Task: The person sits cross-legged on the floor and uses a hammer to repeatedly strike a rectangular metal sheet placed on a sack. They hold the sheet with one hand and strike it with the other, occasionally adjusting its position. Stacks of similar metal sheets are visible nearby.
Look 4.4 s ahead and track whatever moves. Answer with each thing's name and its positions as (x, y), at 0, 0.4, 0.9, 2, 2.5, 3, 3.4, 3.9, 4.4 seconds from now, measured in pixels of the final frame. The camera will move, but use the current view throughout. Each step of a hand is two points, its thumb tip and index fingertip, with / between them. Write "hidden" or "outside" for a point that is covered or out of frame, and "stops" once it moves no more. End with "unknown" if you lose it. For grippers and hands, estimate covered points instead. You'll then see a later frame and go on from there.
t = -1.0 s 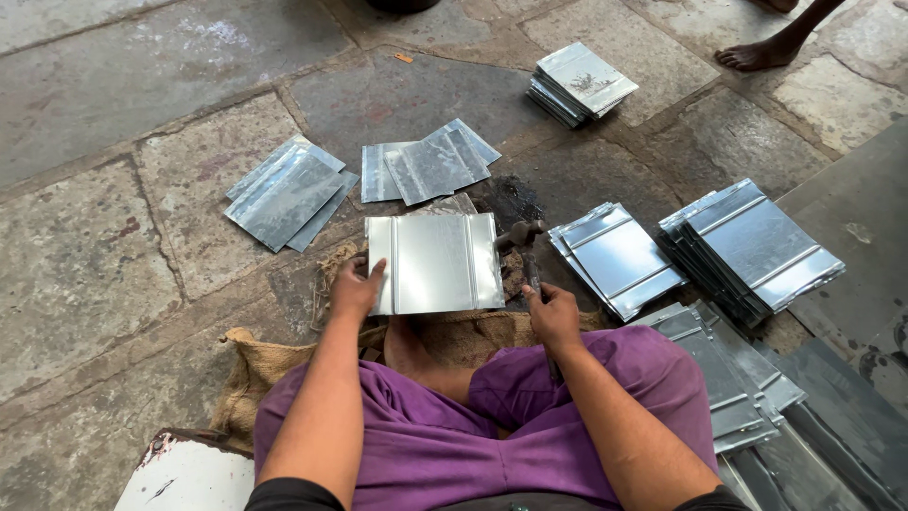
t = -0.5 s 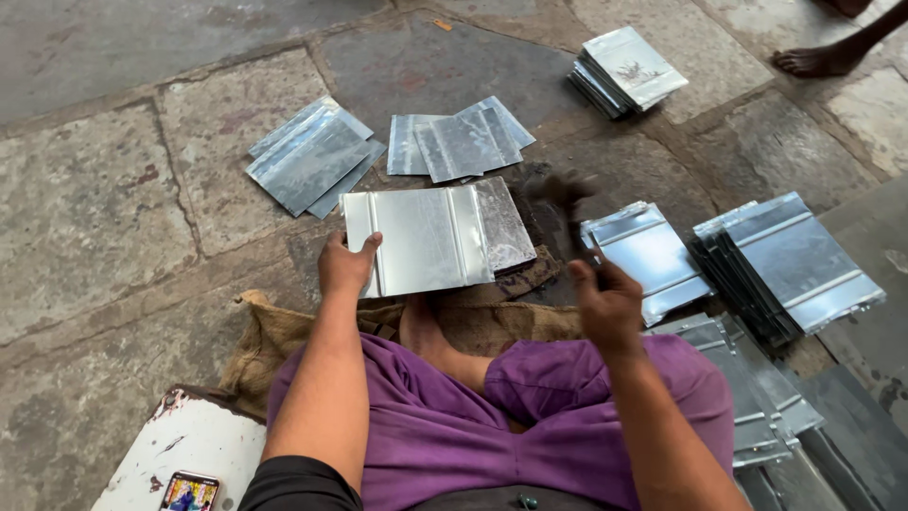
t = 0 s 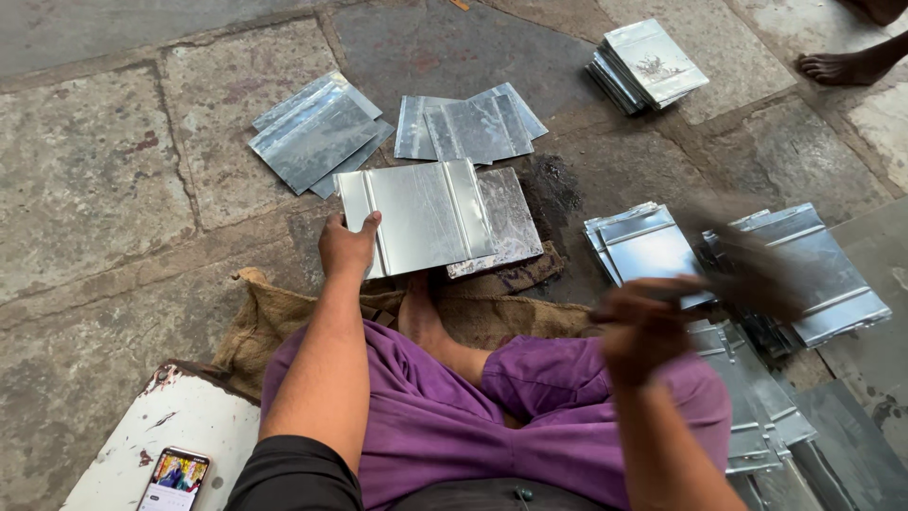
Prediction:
hammer with dark handle: (709, 284) (582, 227) (534, 245) (706, 216) (602, 196) (554, 210) (512, 252) (556, 240) (575, 226)
right hand: (645, 300)/(645, 278) (571, 275)/(572, 258) (535, 284)/(536, 273) (637, 266)/(657, 234) (594, 255)/(603, 232) (557, 258)/(566, 237) (526, 276)/(526, 264) (556, 274)/(561, 256) (571, 268)/(574, 247)

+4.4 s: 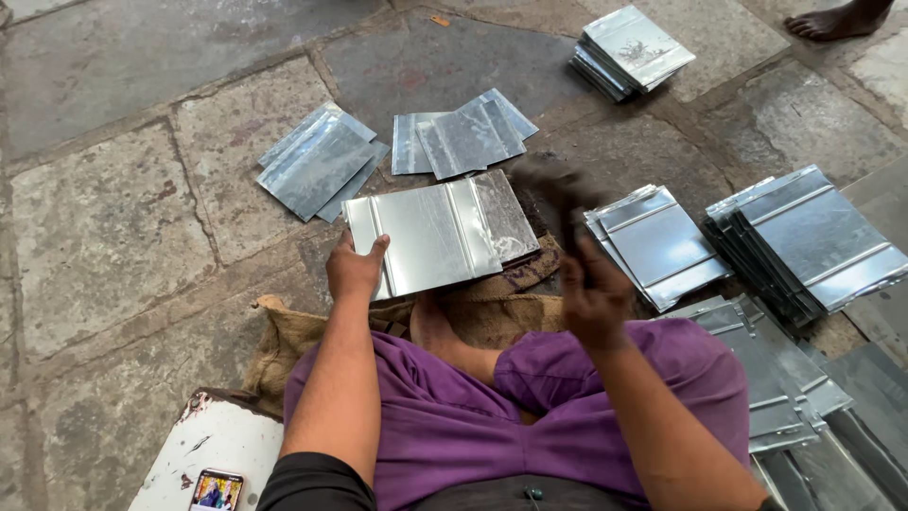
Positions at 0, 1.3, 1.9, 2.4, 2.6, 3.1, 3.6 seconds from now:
hammer with dark handle: (567, 216) (623, 198) (608, 187) (574, 179) (599, 210) (604, 194) (563, 185)
right hand: (567, 257)/(569, 236) (605, 254)/(603, 227) (604, 249)/(596, 222) (578, 232)/(569, 222) (582, 245)/(572, 246) (583, 247)/(576, 231) (565, 240)/(564, 231)

